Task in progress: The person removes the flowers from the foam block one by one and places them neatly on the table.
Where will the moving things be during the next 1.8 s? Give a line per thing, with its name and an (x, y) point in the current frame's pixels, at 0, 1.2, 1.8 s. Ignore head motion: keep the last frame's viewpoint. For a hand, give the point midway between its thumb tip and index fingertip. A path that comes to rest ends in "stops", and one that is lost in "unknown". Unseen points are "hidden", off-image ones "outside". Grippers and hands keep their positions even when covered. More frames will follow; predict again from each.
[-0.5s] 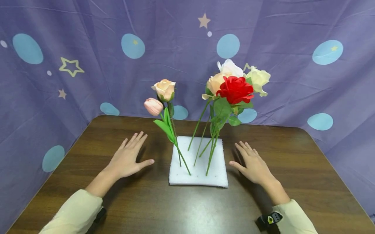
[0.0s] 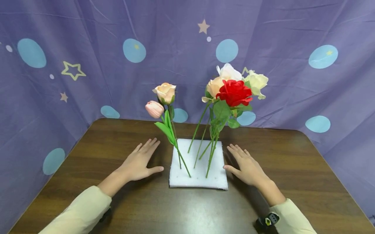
left hand: (157, 154) (179, 162) (180, 162)
right hand: (221, 157) (209, 167) (208, 168)

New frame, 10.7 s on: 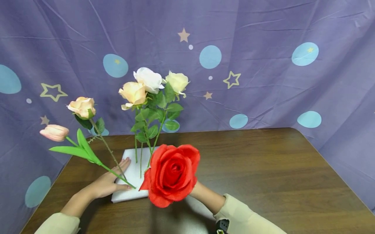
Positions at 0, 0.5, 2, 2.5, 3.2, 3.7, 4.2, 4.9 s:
red rose: hidden (168, 155) (203, 123) (211, 140) (235, 145) (239, 149) (243, 154) (255, 153)

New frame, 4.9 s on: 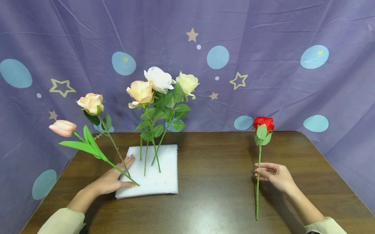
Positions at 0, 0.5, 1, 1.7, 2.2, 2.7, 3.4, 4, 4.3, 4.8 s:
red rose: (260, 155) (261, 154) (264, 154) (271, 155) (271, 155) stops
right hand: (252, 168) (259, 167) (265, 166) (274, 165) (272, 165) (273, 164) (269, 159) (255, 157) (249, 156) (239, 153)

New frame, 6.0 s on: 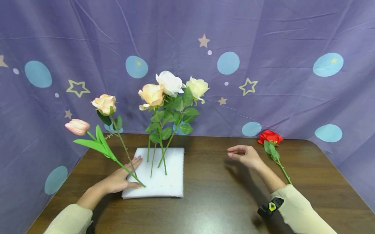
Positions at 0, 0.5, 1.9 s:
right hand: (225, 153) (211, 152) (179, 160)

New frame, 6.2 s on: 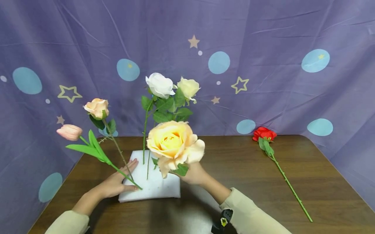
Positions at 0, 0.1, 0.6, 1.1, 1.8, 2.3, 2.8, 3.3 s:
large peach rose: hidden (173, 148) (187, 144) (210, 151) (218, 140) (213, 148) (220, 152) (229, 156)

